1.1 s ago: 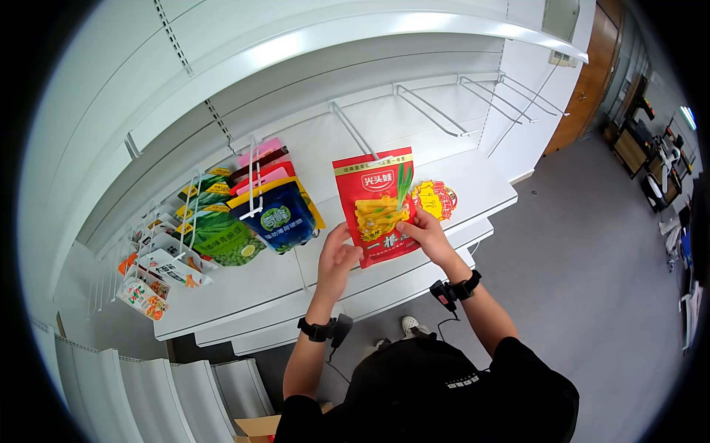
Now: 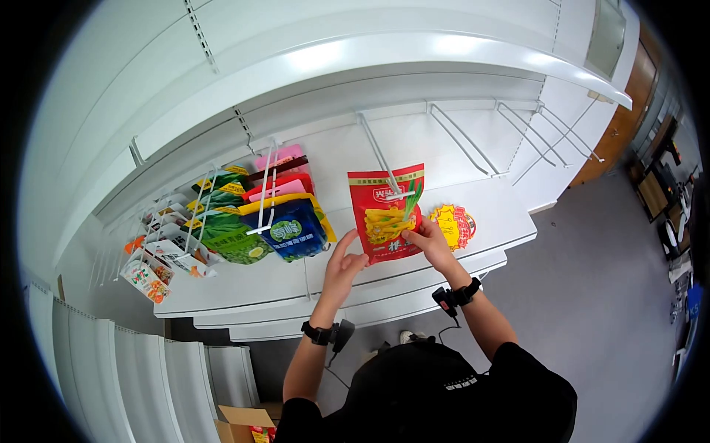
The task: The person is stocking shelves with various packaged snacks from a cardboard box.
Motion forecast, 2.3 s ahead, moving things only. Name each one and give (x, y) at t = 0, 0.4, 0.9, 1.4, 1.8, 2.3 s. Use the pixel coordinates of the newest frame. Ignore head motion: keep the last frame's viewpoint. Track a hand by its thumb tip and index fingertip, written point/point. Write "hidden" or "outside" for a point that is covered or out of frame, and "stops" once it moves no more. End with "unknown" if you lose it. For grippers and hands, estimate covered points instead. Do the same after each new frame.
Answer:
red snack bag: (388, 215) (382, 189) (372, 165) (369, 157) (370, 155) (363, 155)
right hand: (405, 232)/(402, 221) (398, 205)/(396, 193) (389, 178)/(386, 170) (384, 169)/(381, 162) (387, 169)/(385, 165) (405, 176)/(403, 173)

